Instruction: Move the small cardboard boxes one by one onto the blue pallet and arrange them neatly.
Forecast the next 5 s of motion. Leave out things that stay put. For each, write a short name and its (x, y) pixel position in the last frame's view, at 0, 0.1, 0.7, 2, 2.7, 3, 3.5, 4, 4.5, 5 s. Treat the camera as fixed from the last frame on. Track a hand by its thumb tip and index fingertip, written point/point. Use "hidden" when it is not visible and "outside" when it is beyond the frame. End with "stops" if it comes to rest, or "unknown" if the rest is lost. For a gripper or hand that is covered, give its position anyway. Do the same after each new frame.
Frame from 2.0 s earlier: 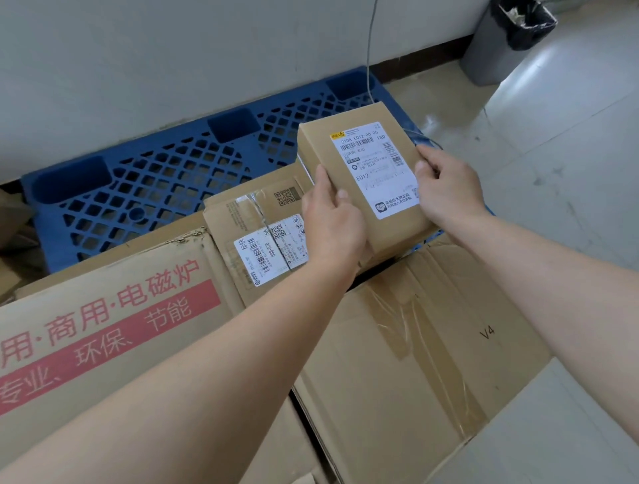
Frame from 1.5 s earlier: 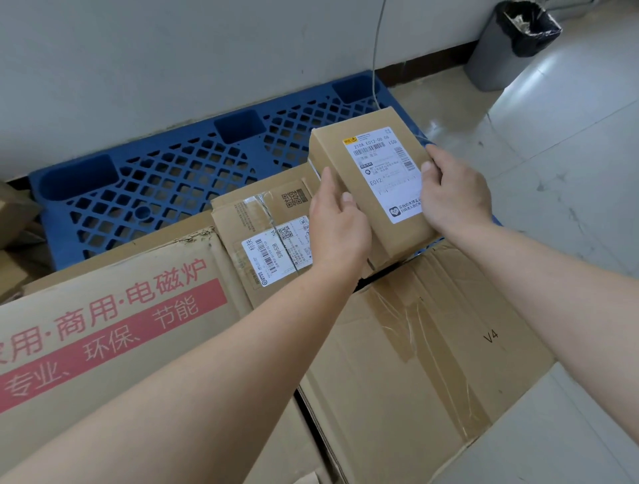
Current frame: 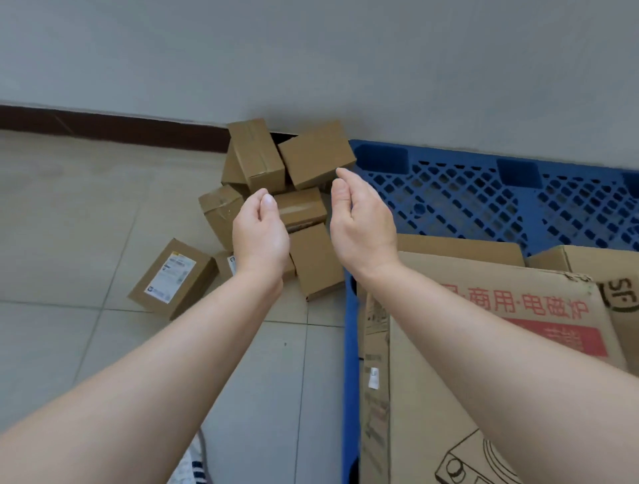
small cardboard box with shipping label: (173, 278) (173, 278) (173, 278) (172, 290) (190, 251) (254, 207) (482, 205) outside outside outside
left hand: (262, 196)/(261, 185) (219, 198)/(225, 192) (121, 237)/(135, 232) (141, 287)/(147, 280) (141, 249)/(140, 231) (199, 199)/(198, 177) (457, 181)/(454, 146) outside outside outside
right hand: (339, 177)/(338, 162) (291, 182)/(293, 167) (172, 225)/(177, 222) (189, 284)/(199, 273) (214, 243)/(225, 221) (289, 193)/(302, 167) (601, 202)/(612, 164) outside outside outside

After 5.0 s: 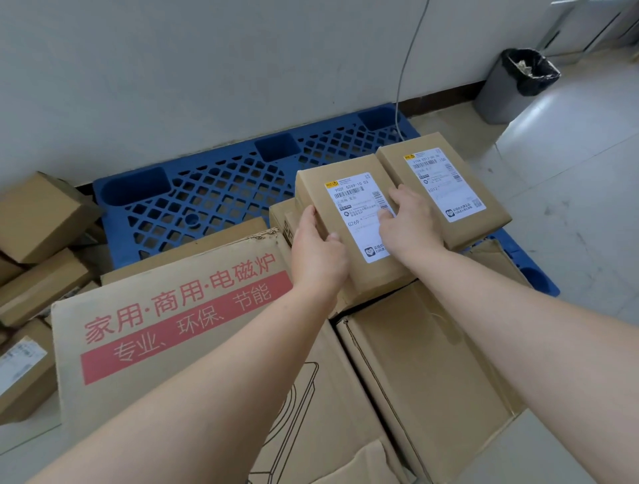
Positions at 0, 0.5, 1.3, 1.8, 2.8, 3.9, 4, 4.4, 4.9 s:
left hand: (335, 232)/(327, 203) (278, 234)/(274, 205) outside outside outside outside outside outside outside
right hand: (386, 207)/(390, 201) (346, 196)/(347, 171) outside outside outside outside outside outside outside

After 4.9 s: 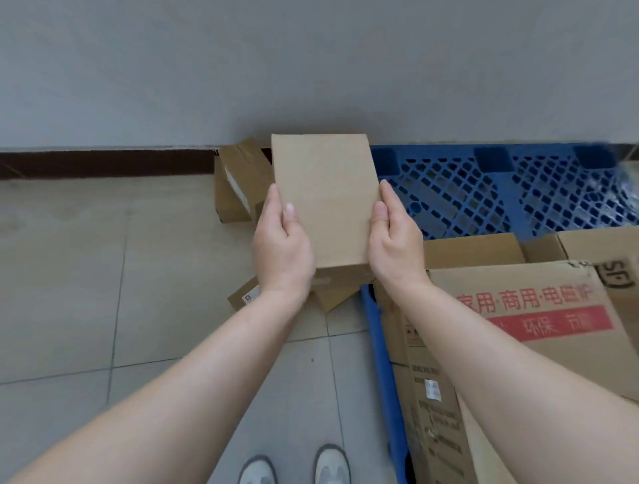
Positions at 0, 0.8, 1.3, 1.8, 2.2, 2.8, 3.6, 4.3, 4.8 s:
small plain cardboard box: (324, 203) outside outside outside outside outside outside stops
left hand: (285, 205)/(270, 183) outside outside outside outside outside outside (436, 213)/(413, 195) (255, 245)/(266, 254)
right hand: (380, 199)/(384, 177) outside outside outside outside outside outside (611, 165)/(549, 184) (363, 229)/(344, 244)

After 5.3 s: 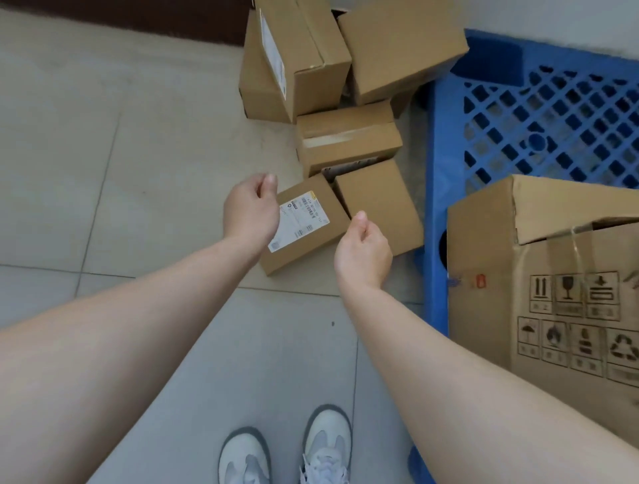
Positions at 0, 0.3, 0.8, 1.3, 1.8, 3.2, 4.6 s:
small cardboard box with shipping label: (300, 223) (300, 223) (291, 253) (296, 249) (461, 163) hidden hidden
left hand: (267, 174)/(275, 186) (274, 188)/(280, 201) (266, 237)/(259, 217) (256, 234)/(245, 204) (366, 57)/outside unknown
right hand: (366, 211)/(343, 235) (339, 232)/(329, 237) (318, 243)/(329, 225) (335, 242)/(347, 214) outside unknown

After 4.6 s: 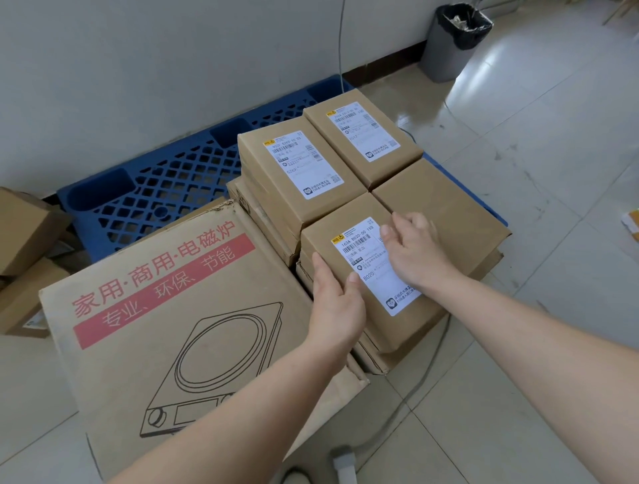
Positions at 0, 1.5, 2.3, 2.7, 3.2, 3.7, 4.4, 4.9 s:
left hand: (357, 267)/(326, 239) outside outside outside outside outside outside outside
right hand: (385, 228)/(390, 242) outside outside outside outside outside outside outside

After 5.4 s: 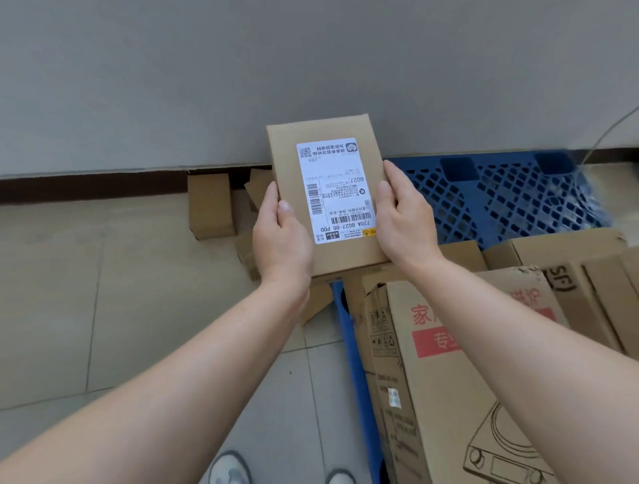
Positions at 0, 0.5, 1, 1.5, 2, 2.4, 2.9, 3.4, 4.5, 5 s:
small taped cardboard box with shipping label: (330, 195) (491, 270) (575, 320) (583, 330) (588, 329) (592, 327) (592, 327) hidden hidden hidden
small plain cardboard box: (316, 301) (316, 301) (316, 301) (316, 301) (316, 301) (316, 301) (316, 301) (316, 301) (288, 292) (297, 264)
left hand: (277, 202)/(271, 179) (450, 276)/(440, 248) (557, 333)/(541, 301) (578, 354)/(565, 316) (589, 356)/(607, 334) (549, 288)/(522, 265) (341, 224)/(329, 216) (260, 262)/(257, 259) (270, 294)/(265, 283) (268, 266)/(256, 251)
right hand: (384, 178)/(386, 154) (564, 265)/(558, 239) outside/(633, 295) outside/(634, 304) (633, 329)/(627, 305) (610, 279)/(603, 258) (429, 200)/(430, 183) (314, 237)/(315, 230) (305, 276)/(307, 264) (326, 245)/(327, 228)

